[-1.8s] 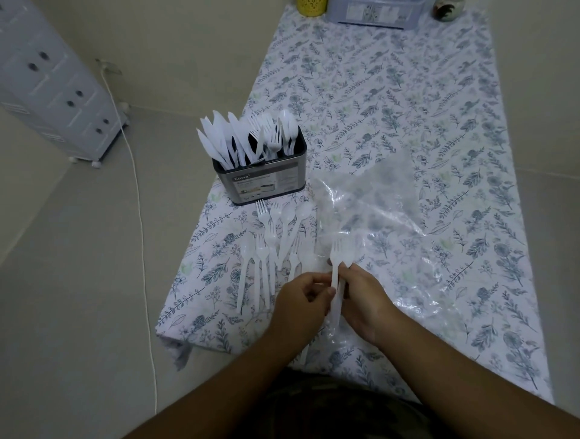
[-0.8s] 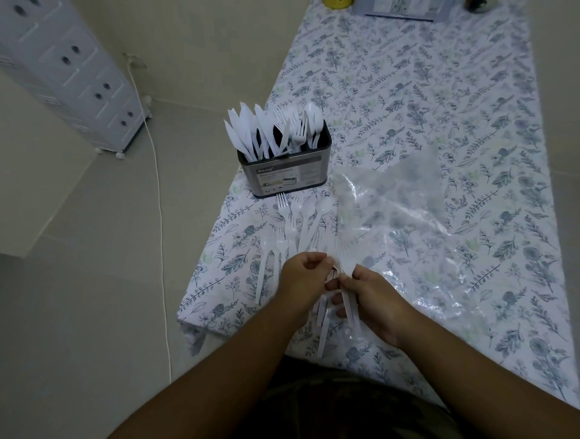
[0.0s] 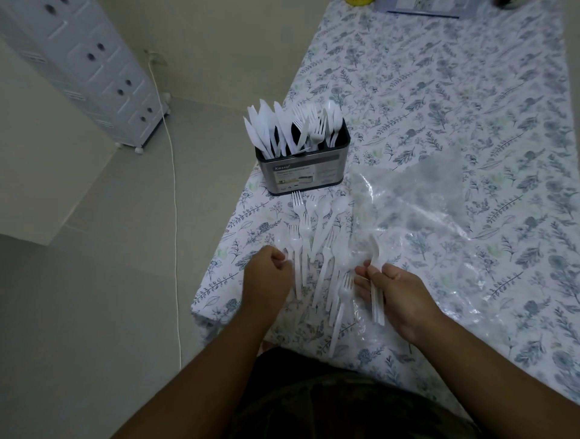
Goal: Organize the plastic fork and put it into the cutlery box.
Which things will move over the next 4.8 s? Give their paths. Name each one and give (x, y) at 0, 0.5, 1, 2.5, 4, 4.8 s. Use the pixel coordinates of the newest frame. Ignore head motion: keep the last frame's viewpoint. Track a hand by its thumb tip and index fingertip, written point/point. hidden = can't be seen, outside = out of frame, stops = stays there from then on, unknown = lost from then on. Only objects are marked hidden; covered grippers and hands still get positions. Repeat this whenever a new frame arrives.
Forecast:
stack of white plastic forks: (376, 281) (369, 287) (363, 280) (360, 279) (359, 272) (361, 268)
white plastic fork: (297, 261) (295, 240) (297, 249) hidden hidden hidden
left hand: (289, 262)/(286, 261) (298, 253)/(291, 252) (295, 253)/(288, 252) (323, 255)/(313, 251) (308, 239)/(306, 229) (310, 234)/(310, 228)
right hand: (367, 268)/(360, 269) (360, 271)/(350, 276) (357, 267)/(351, 268) (354, 277)/(351, 282) (352, 270)/(361, 273) (354, 270)/(358, 277)

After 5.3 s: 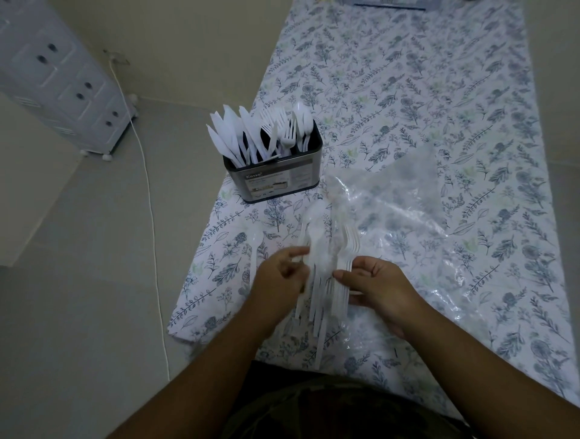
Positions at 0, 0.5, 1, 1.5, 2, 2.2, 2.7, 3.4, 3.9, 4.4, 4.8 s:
stack of white plastic forks: (343, 275) (345, 283) (355, 291) (344, 290) (351, 295) (358, 297) (362, 303) (349, 302) (342, 303) stops
white plastic fork: (324, 329) (324, 329) (324, 329) (324, 329) (324, 329) (331, 318) (328, 309) (310, 304) hidden hidden hidden
left hand: (304, 267)/(310, 250) (327, 285)/(335, 267) (301, 279)/(297, 269) (329, 282)/(330, 260) (330, 292)/(341, 273) (329, 313)/(330, 306) (332, 318)/(320, 306) (310, 301)/(309, 287) (331, 290)/(329, 279) (348, 297)/(328, 278) (346, 306)/(329, 276)
right hand: (336, 275)/(339, 276) (335, 290)/(343, 292) (340, 294)/(355, 299) (331, 290)/(339, 293) (341, 298)/(342, 295) (346, 301)/(353, 301) (352, 309)/(365, 312) (338, 308)/(369, 315) (330, 309)/(364, 313) (343, 299)/(334, 308) (344, 302)/(336, 308)

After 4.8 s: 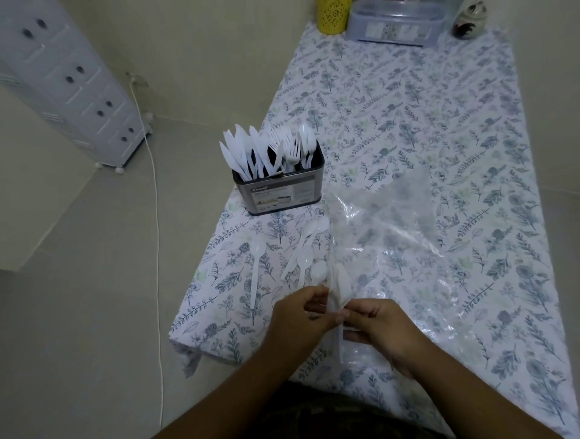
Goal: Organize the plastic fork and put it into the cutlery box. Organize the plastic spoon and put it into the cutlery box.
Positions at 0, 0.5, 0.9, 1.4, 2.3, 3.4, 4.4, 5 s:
stack of white plastic forks: (337, 310) (320, 183) (293, 124) (285, 146) (291, 153) stops
white plastic spoon: (256, 271) (256, 271) (256, 271) (256, 271) (289, 257) hidden hidden hidden
white plastic spoon: (297, 248) (297, 248) (297, 248) (297, 248) (297, 248) (297, 248) (303, 243) (308, 232)
bunch of white plastic spoons: hidden hidden hidden hidden (305, 292) (343, 299) (353, 298) (360, 294)
left hand: (343, 315)/(328, 287) (319, 197)/(309, 166) (291, 138)/(284, 113) (280, 159)/(267, 159) (293, 281)/(285, 272) (314, 291)/(312, 287) (306, 258)/(300, 253) (299, 249)/(301, 255)
right hand: (341, 312)/(334, 317) (320, 196)/(311, 184) (296, 131)/(288, 123) (298, 150)/(302, 141) (309, 275)/(309, 272) (339, 275)/(335, 279) (349, 276)/(337, 277) (356, 281)/(344, 272)

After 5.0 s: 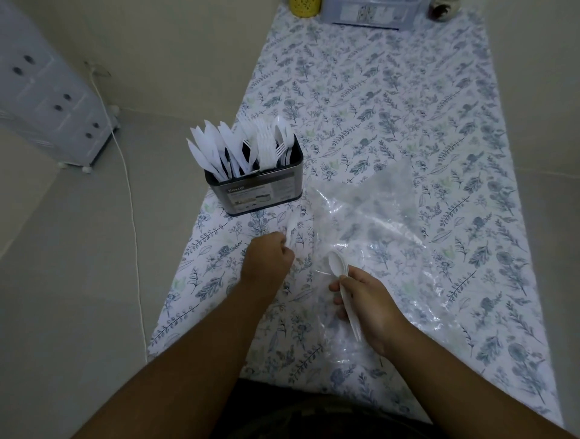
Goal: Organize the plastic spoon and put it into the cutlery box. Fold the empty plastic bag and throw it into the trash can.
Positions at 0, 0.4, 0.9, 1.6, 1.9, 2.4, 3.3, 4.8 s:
white plastic spoon: (290, 232) (325, 271) hidden hidden hidden hidden hidden hidden
bunch of white plastic spoons: (346, 293) (333, 294) (327, 281) (318, 280) (319, 283) (313, 271) (289, 134) (283, 132)
clear plastic bag: (379, 261) (379, 261) (379, 261) (379, 261) (379, 261) (379, 261) (379, 261) (367, 265)
left hand: (282, 249)/(284, 257) (319, 286)/(321, 267) (325, 277)/(327, 264) (310, 279)/(310, 264) (310, 279)/(317, 272) (311, 264)/(312, 253) (282, 140)/(279, 135) (363, 289)/(342, 210)
right hand: (342, 280)/(329, 272) (329, 268)/(315, 256) (322, 268)/(308, 251) (319, 270)/(318, 246) (317, 278)/(316, 255) (314, 269)/(312, 253) (296, 145)/(294, 125) (381, 294)/(385, 218)

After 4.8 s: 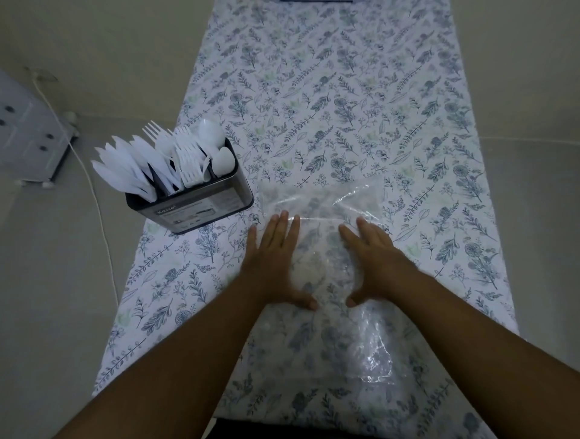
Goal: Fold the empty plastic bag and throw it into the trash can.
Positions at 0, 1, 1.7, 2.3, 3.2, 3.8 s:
clear plastic bag: (324, 276) (325, 285) (324, 288) (324, 350) (449, 386) (564, 420)
left hand: (322, 303)/(295, 216) (316, 312)/(285, 224) (271, 258)/(267, 257) (280, 334)/(271, 278) (418, 409)/(440, 361) (542, 416)/(538, 403)
right hand: (341, 306)/(341, 220) (336, 314)/(329, 237) (385, 275)/(379, 275) (367, 333)/(386, 289) (485, 426)/(504, 397) outside

